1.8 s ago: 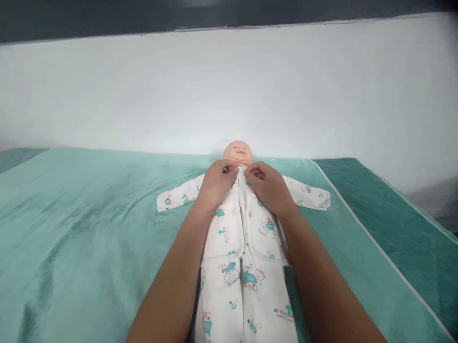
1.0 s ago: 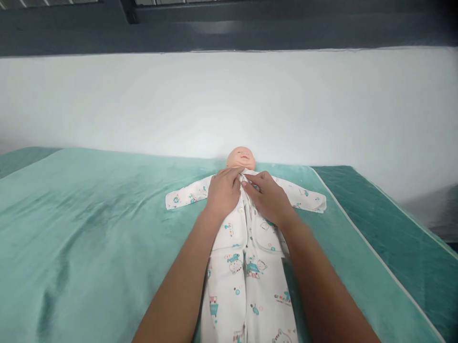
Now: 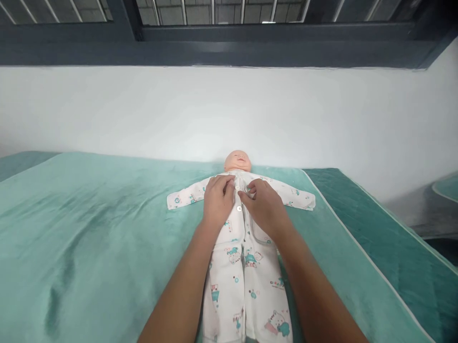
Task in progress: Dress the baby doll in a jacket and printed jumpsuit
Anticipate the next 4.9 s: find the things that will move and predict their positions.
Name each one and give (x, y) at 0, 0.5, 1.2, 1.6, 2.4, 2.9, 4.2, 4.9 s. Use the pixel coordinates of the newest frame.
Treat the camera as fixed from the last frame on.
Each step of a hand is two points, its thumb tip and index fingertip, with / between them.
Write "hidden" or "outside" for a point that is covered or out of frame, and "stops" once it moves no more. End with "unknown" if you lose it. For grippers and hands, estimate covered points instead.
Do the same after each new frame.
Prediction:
left hand: (232, 182)/(238, 181) (239, 189)/(239, 191) (244, 183)/(243, 186) (245, 186)/(241, 188) (243, 192)/(243, 188) (242, 192)/(239, 185) (242, 213)/(238, 216) (243, 206)/(241, 211)
right hand: (244, 193)/(247, 192) (247, 188)/(248, 192) (245, 187)/(245, 186) (242, 193)/(242, 189) (244, 201)/(242, 190) (240, 200)/(241, 189) (245, 205)/(256, 219) (244, 192)/(249, 206)

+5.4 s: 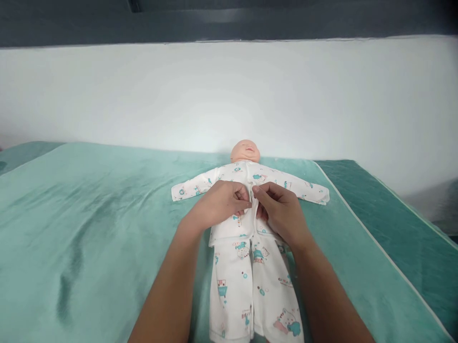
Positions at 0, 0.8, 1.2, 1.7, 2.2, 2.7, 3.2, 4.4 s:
left hand: (250, 204)/(248, 209) (258, 193)/(253, 197) (260, 195)/(251, 200) (260, 198)/(250, 200) (261, 203)/(254, 203) (251, 205)/(253, 201) stops
right hand: (253, 187)/(256, 204) (258, 184)/(262, 203) (256, 184)/(264, 203) (256, 184)/(260, 196) (257, 185)/(257, 193) (255, 189)/(255, 191) (254, 196)/(254, 192) (256, 198)/(255, 192)

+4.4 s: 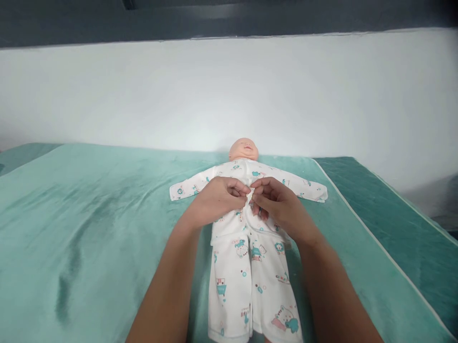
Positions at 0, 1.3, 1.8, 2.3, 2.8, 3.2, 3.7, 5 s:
left hand: (245, 204)/(252, 198) (244, 202)/(247, 200) (249, 195)/(250, 202) (246, 197)/(248, 194) (250, 194)/(251, 196) (256, 202)/(253, 201) (249, 200)/(246, 203) (223, 172)/(224, 178)
right hand: (254, 196)/(252, 190) (251, 193)/(251, 190) (251, 196)/(250, 191) (251, 194)/(250, 190) (255, 189)/(252, 188) (261, 187)/(257, 186) (260, 186)/(257, 188) (265, 196)/(260, 195)

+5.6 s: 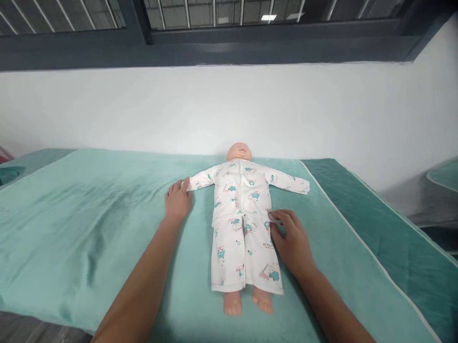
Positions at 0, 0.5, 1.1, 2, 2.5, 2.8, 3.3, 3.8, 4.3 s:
left hand: (186, 193)/(187, 178) (177, 188)/(180, 175) (174, 188)/(178, 175) (222, 209)/(226, 216) (234, 218)/(241, 210) (232, 216)/(238, 211) (233, 220)/(242, 204) (227, 219)/(235, 219) (216, 259)/(219, 260)
right hand: (273, 223)/(270, 217) (296, 198)/(295, 195) (309, 181)/(310, 179) (259, 215)/(255, 219) (253, 223)/(251, 217) (254, 215)/(250, 214) (264, 211)/(262, 210) (258, 219)/(250, 217) (270, 271)/(266, 259)

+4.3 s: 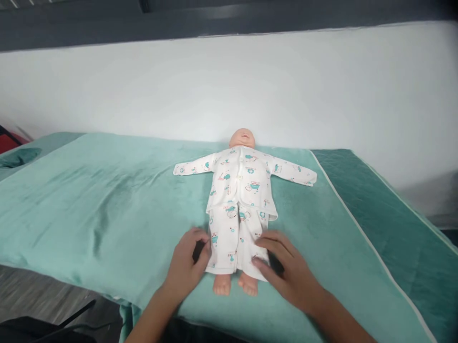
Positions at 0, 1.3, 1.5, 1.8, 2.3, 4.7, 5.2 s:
bundle of crumpled white clothes: hidden hidden hidden hidden hidden (184, 253) (326, 205)
left hand: (207, 244)/(210, 245) (254, 291)/(259, 276) (255, 277)/(261, 272) (232, 273)/(237, 281) (232, 281)/(246, 280) unknown
right hand: (259, 260)/(256, 248) (273, 287)/(269, 288) (275, 295)/(268, 295) (267, 291)/(259, 287) (274, 298)/(268, 297) (176, 275)/(208, 195) (349, 213)/(368, 175)

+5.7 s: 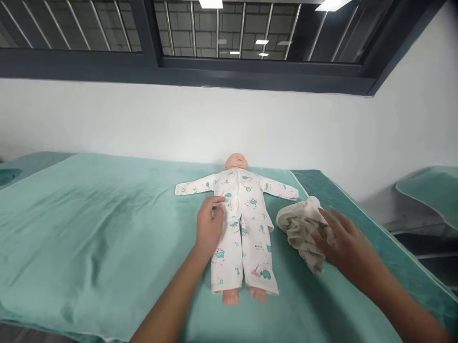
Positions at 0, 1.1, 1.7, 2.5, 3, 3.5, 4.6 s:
white printed baby jacket: (240, 194) (239, 187) stops
bundle of crumpled white clothes: (306, 230) (302, 209) stops
left hand: (220, 206)/(226, 201) (233, 168)/(240, 167) stops
right hand: (312, 232)/(315, 212) (244, 171)/(239, 170) (243, 170)/(237, 171) (244, 171)/(241, 168) (244, 171)/(239, 168) stops

